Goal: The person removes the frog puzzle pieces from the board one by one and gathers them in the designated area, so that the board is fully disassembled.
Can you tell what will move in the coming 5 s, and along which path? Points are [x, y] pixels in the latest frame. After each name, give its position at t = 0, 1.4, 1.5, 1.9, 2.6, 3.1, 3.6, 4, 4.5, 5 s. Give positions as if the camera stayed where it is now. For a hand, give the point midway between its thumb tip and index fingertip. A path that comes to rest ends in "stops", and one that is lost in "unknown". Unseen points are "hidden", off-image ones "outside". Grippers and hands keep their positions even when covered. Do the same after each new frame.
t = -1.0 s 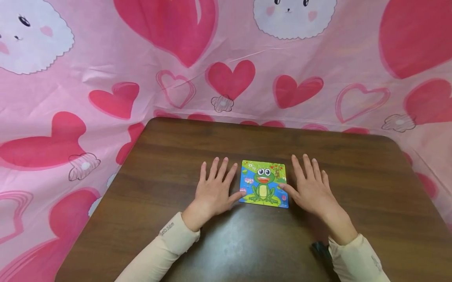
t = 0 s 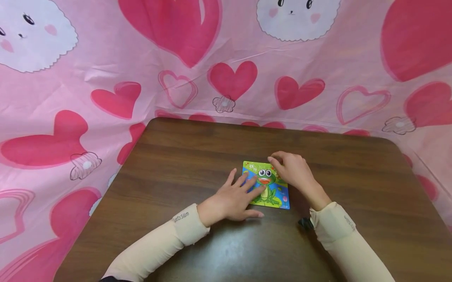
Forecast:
right hand: [270, 159] [254, 163] stops

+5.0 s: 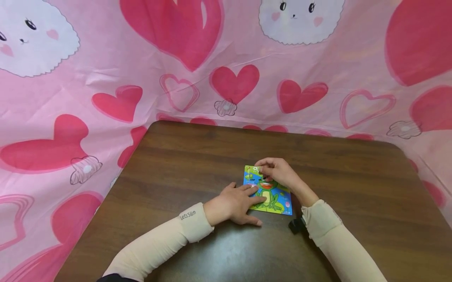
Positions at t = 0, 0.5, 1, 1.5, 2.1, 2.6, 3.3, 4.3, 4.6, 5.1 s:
green and blue corner puzzle piece with white flowers: [254, 172] [273, 168] [296, 168] [312, 173] [315, 178] [311, 179] [312, 180] [314, 183] stops
right hand: [258, 168] [275, 161] [298, 161] [317, 167] [319, 171] [318, 172] [321, 172] [323, 175] [324, 175] [327, 175]

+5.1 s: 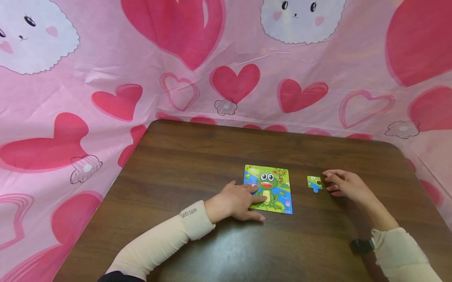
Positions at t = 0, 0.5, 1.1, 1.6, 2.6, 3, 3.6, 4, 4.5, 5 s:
right hand: [327, 174] [320, 170] [295, 165] [282, 166] [273, 169] [272, 171] [270, 172] stops

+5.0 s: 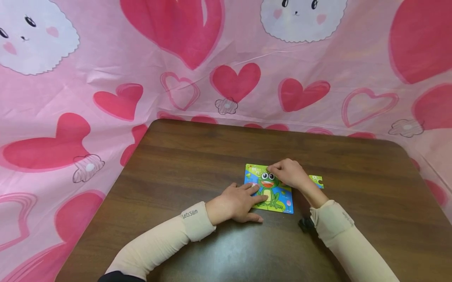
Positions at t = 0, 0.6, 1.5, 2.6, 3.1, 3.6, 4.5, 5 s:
puzzle piece with frog eyes: [267, 173] [268, 172] [268, 172] [271, 173] [284, 168] [302, 164] [329, 171] [343, 176]
right hand: [268, 173] [270, 171] [272, 170] [275, 168] [287, 162] [304, 160] [334, 165] [349, 171]

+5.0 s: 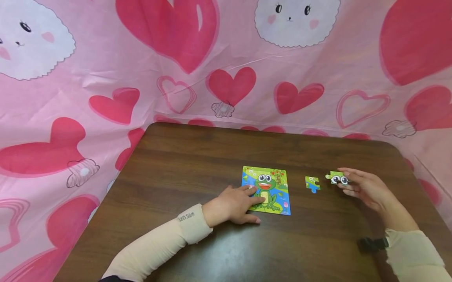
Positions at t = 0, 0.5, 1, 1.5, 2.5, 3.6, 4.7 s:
puzzle piece with frog eyes: [338, 178] [340, 184] [338, 185] stops
right hand: [344, 173] [348, 178] [347, 180] [352, 179] [345, 174] [296, 169] [279, 174]

